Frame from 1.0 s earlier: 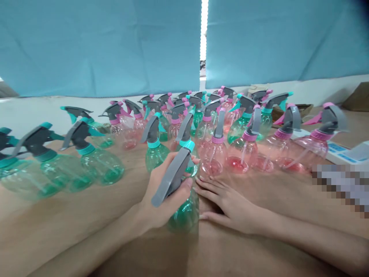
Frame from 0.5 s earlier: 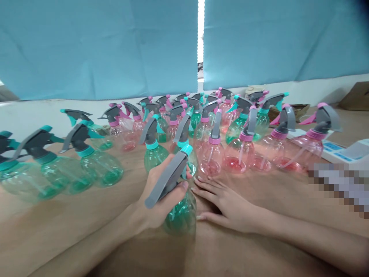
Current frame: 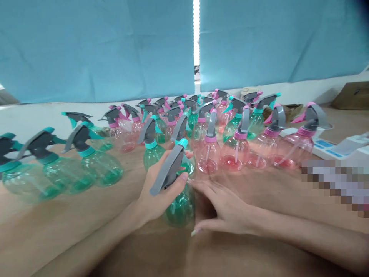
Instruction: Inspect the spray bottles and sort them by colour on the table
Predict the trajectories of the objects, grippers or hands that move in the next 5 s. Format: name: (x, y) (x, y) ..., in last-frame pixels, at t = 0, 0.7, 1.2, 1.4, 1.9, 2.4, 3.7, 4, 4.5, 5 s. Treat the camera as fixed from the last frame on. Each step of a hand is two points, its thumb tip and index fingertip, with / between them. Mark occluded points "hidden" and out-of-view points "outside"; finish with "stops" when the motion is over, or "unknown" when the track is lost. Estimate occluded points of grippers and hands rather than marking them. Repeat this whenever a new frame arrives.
green spray bottle: (176, 187) (115, 210) (125, 175) (127, 170) (131, 161) (132, 158) (127, 153) stops
green spray bottle: (152, 150) (152, 150) (152, 150) (152, 150) (152, 150) (152, 150) (153, 155) (150, 168) (164, 214) (185, 199)
left hand: (186, 173)/(190, 154) (95, 209)/(110, 180) (104, 216)/(113, 206) (112, 222)/(121, 209) (120, 234)/(128, 211) (123, 235)/(130, 211) (144, 211)/(149, 196) (130, 202)/(135, 203) (177, 205)/(169, 169) (194, 180)/(203, 167)
right hand: (194, 235)/(187, 184) (111, 243)/(123, 193) (118, 191)/(128, 161) (122, 184)/(132, 163) (127, 176)/(135, 160) (130, 171)/(135, 158) (147, 162)/(157, 155) (145, 174)/(154, 163) (154, 246)/(166, 202) (183, 243)/(183, 190)

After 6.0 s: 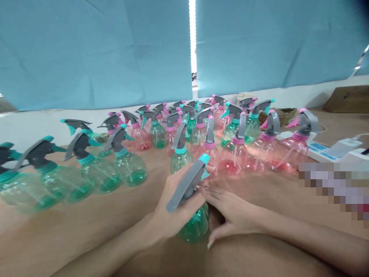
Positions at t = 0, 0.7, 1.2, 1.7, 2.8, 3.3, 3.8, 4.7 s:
green spray bottle: (191, 204) (191, 202) (190, 201) (193, 200) (196, 201) (196, 199) (192, 194) (185, 186)
left hand: (203, 188)/(202, 194) (205, 191)/(213, 181) (202, 189)/(210, 171) (205, 189)/(213, 175) (203, 190)/(215, 187) (207, 189)/(211, 181) unknown
right hand: (210, 247)/(192, 193) (219, 235)/(203, 191) (220, 232)/(204, 189) stops

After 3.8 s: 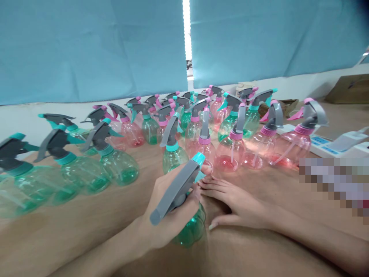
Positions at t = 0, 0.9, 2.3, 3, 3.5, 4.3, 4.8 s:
green spray bottle: (182, 200) (174, 190) hidden (171, 186) stops
right hand: (213, 234)/(197, 191) (213, 232)/(199, 190) (210, 251)/(195, 193) unknown

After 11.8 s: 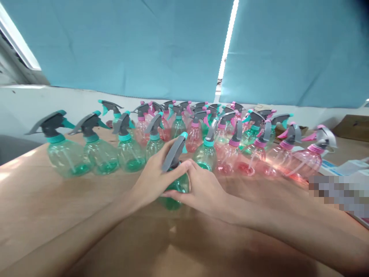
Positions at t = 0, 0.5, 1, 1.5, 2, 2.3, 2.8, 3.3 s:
green spray bottle: (174, 175) (178, 155) (181, 148) (180, 146) stops
left hand: (186, 160)/(184, 147) (152, 173)/(155, 171) (160, 180)/(163, 180) (161, 179)/(164, 179) (162, 179)/(164, 180) (173, 179)/(175, 179) (196, 184)/(197, 186) (196, 184)/(197, 184)
right hand: (164, 192)/(175, 167) (170, 162)/(183, 149) (175, 155)/(187, 140) (175, 153)/(184, 139) (179, 161)/(190, 138) (214, 165)/(214, 160) (202, 151)/(210, 138) (202, 156)/(208, 150)

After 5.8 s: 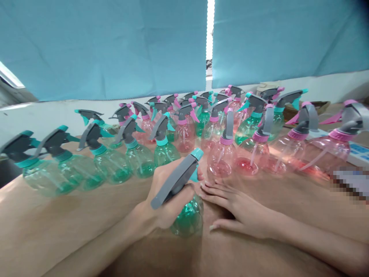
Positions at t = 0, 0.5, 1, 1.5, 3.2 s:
green spray bottle: (184, 198) (186, 190) (187, 188) (186, 187) (181, 189)
left hand: (190, 184)/(196, 186) (195, 179)/(209, 161) (194, 180)/(202, 162) (194, 179)/(202, 162) (188, 182)/(188, 181)

